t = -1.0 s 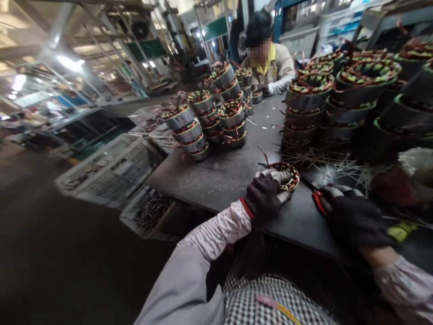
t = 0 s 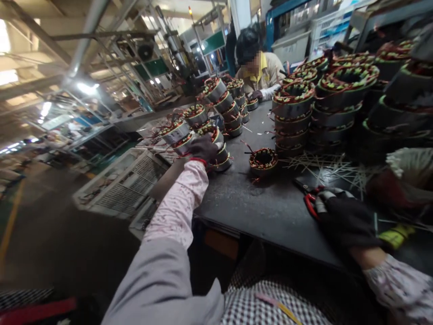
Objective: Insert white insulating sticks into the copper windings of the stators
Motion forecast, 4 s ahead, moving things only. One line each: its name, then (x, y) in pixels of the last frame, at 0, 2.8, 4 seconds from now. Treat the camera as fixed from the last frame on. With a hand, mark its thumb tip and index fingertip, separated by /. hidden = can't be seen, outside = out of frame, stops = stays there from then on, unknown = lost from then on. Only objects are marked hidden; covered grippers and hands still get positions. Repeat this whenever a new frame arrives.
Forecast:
copper-wound stator: (210, 139) (287, 209) (287, 207)
red-handled scissors: (311, 196) (325, 201) (325, 201)
white insulating stick: hidden (320, 240) (296, 228)
left hand: (222, 140)/(214, 139) (288, 223)/(290, 213) (293, 226)/(292, 225)
right hand: (315, 198)/(316, 200) (355, 284)/(352, 277) (299, 235)/(294, 231)

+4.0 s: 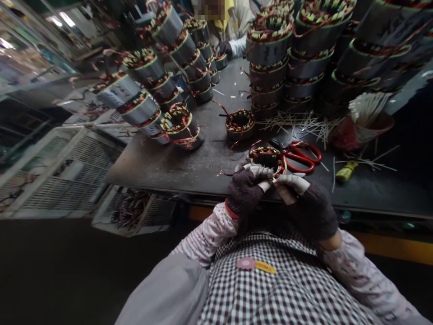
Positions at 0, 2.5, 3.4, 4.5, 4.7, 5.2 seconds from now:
white insulating stick: (275, 180) (274, 140) (290, 141) hidden hidden hidden
white insulating stick: hidden hidden hidden (276, 176) (273, 170) (287, 177)
left hand: (272, 180)/(271, 179) (253, 180)/(264, 188) (265, 175)/(267, 175) (271, 176)/(273, 175) (272, 176)/(274, 175) (277, 181)/(275, 180)
right hand: (278, 185)/(273, 182) (270, 168)/(264, 153) unknown

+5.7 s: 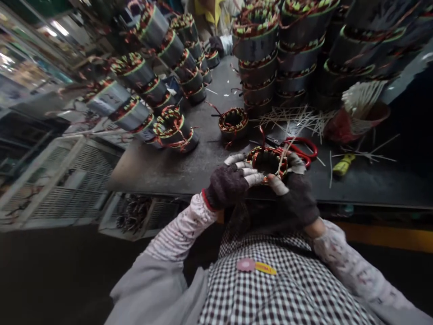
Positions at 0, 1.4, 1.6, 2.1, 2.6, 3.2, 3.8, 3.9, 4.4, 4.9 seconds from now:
copper-wound stator: (266, 164) (268, 157) (270, 160) (266, 160) (265, 158) (262, 157) (260, 156) (260, 158) (262, 157) (262, 163)
white insulating stick: (286, 153) (276, 119) (276, 121) (274, 122) (271, 121) (268, 119) (268, 120) (268, 120) (270, 121) (286, 124)
white insulating stick: hidden hidden hidden (284, 181) (292, 197) (283, 170) (275, 166) (275, 170) (276, 170) (329, 149)
left hand: (254, 179)/(261, 179) (270, 176)/(265, 167) (265, 169)/(269, 162) (269, 172)/(273, 156) unknown

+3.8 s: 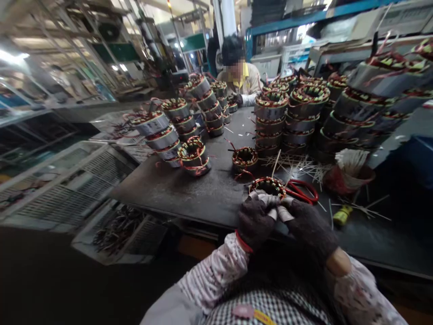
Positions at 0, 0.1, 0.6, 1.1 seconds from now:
white insulating stick: (276, 163) (276, 164) (277, 164) (291, 170)
white insulating stick: (281, 204) (281, 208) (282, 208) (327, 197)
left hand: (274, 207)/(280, 207) (275, 207)/(282, 207) (274, 209)/(275, 206) (278, 223)/(277, 218)
right hand: (278, 209)/(277, 215) (279, 211)/(277, 217) (287, 202)/(284, 205) (272, 190)/(273, 197)

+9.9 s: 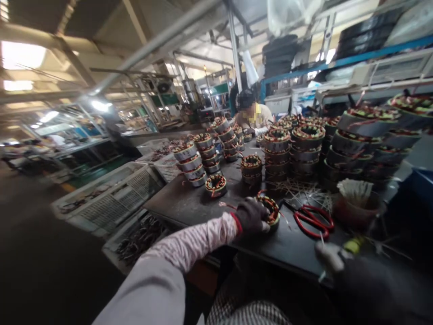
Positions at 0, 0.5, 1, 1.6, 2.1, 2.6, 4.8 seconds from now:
white insulating stick: (323, 244) (290, 219) (280, 241) (272, 231) (270, 228) (269, 226) (288, 203)
left hand: (268, 228)/(266, 223) (264, 223)/(265, 219) (268, 229)/(269, 221) (267, 223)/(267, 213) unknown
right hand: (326, 266)/(311, 245) (306, 222)/(303, 223) (296, 281)/(294, 273) (273, 235)/(275, 238) unknown

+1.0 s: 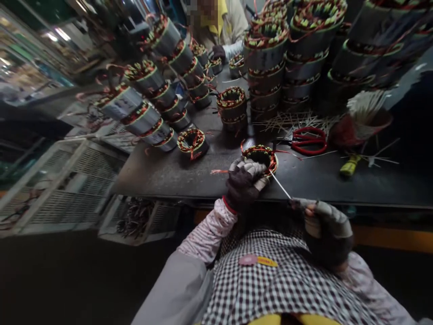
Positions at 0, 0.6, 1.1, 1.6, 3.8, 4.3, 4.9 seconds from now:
white insulating stick: (280, 185) (271, 179) (269, 177) (267, 174) (283, 143) (291, 147) (296, 139)
right hand: (300, 216)/(299, 211) (274, 183)/(274, 184) unknown

